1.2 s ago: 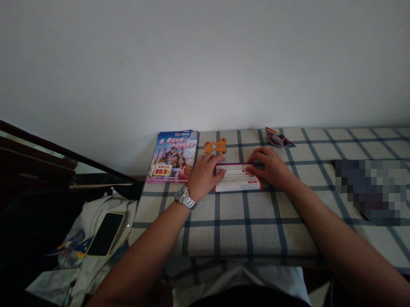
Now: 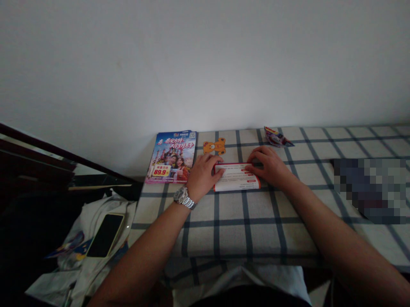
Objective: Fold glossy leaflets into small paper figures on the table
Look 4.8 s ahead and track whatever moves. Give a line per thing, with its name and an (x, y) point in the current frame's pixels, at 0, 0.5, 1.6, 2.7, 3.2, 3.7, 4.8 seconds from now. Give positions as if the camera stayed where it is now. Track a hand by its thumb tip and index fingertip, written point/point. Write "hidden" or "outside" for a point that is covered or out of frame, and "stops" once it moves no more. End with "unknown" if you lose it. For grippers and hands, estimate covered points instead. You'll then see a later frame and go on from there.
right hand: (247, 167)/(249, 163) (247, 166)/(249, 163) (247, 166)/(250, 163) (247, 166)/(250, 162) (247, 165)/(250, 163) (247, 165)/(250, 163) (246, 167)/(243, 170)

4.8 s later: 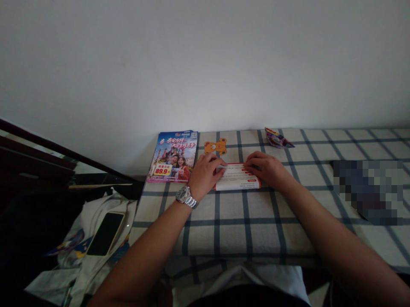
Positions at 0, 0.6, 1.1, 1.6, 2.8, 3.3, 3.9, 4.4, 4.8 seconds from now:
left hand: (224, 170)/(227, 166) (223, 170)/(227, 166) (224, 170)/(227, 166) (224, 169)/(228, 165) (232, 182)/(230, 172) (232, 183)/(230, 171) (232, 183)/(230, 171) (232, 183)/(232, 171) (234, 190)/(233, 171)
right hand: (247, 168)/(244, 170) (247, 168)/(244, 170) (245, 171)/(243, 171) (245, 172)/(243, 171) (243, 183)/(243, 171) (243, 187)/(244, 172) (244, 188)/(244, 173) stops

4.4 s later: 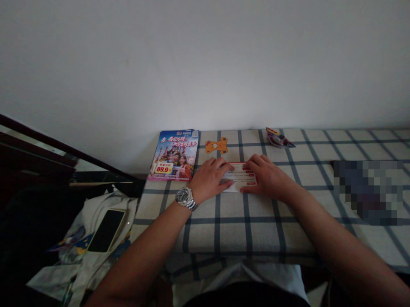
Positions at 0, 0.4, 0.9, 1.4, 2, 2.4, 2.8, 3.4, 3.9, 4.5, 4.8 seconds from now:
left hand: (233, 182)/(233, 170) (234, 188)/(233, 170) (236, 191)/(232, 170) (235, 191)/(233, 170) (237, 191)/(233, 170) (237, 191)/(233, 170) (237, 191)/(234, 170) (231, 173)/(229, 164) (225, 168)/(223, 169) (230, 177)/(234, 168) (231, 179)/(233, 170)
right hand: (243, 189)/(244, 172) (242, 189)/(244, 172) (243, 188)/(245, 172) (242, 189)/(244, 172) (240, 190)/(244, 172) (241, 190)/(244, 172) (240, 190)/(243, 173) (246, 179)/(243, 164) (247, 173)/(241, 163) (249, 170)/(242, 162) (250, 168)/(244, 164)

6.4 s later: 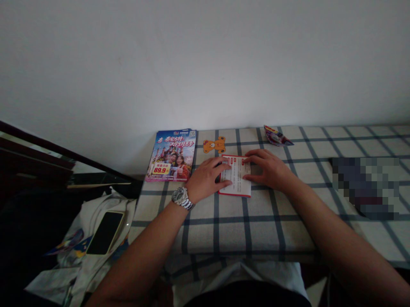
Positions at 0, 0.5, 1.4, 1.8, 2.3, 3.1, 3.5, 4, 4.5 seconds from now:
left hand: (230, 183)/(231, 169) (230, 182)/(235, 170) (239, 186)/(244, 171) stops
right hand: (246, 176)/(243, 164) (246, 176)/(243, 164) (251, 168)/(248, 166) (252, 167)/(250, 168) (251, 158)/(250, 160) (253, 161)/(252, 161) (252, 164)/(252, 165) (251, 156)/(252, 158) (252, 162)/(251, 162)

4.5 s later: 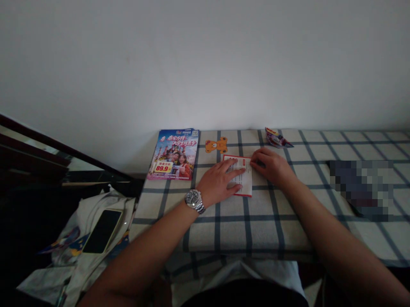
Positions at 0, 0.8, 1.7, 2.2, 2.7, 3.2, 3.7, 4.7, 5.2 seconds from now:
right hand: (252, 163)/(252, 163) (252, 167)/(251, 166) (252, 182)/(254, 183) (253, 193)/(254, 192) (256, 185)/(255, 185) (254, 185)/(254, 185) (255, 196)/(252, 189) (254, 166)/(254, 169) (253, 158)/(254, 160)

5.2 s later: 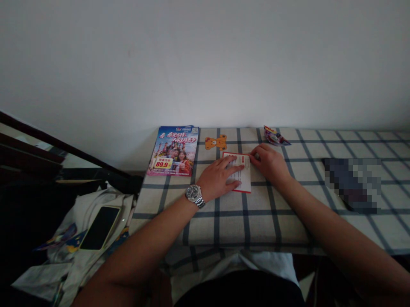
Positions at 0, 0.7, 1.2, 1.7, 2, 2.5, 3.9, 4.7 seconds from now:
folded white and red leaflet: (236, 172) (236, 172) (237, 172) (237, 172) (236, 173) (236, 172) (229, 165) (228, 163)
right hand: (251, 155)/(252, 157) (253, 169)/(253, 169) (253, 182)/(253, 182) (253, 192)/(254, 192) (254, 180)/(254, 177) (248, 162)/(243, 158) (244, 165)/(239, 158) (245, 175)/(241, 175)

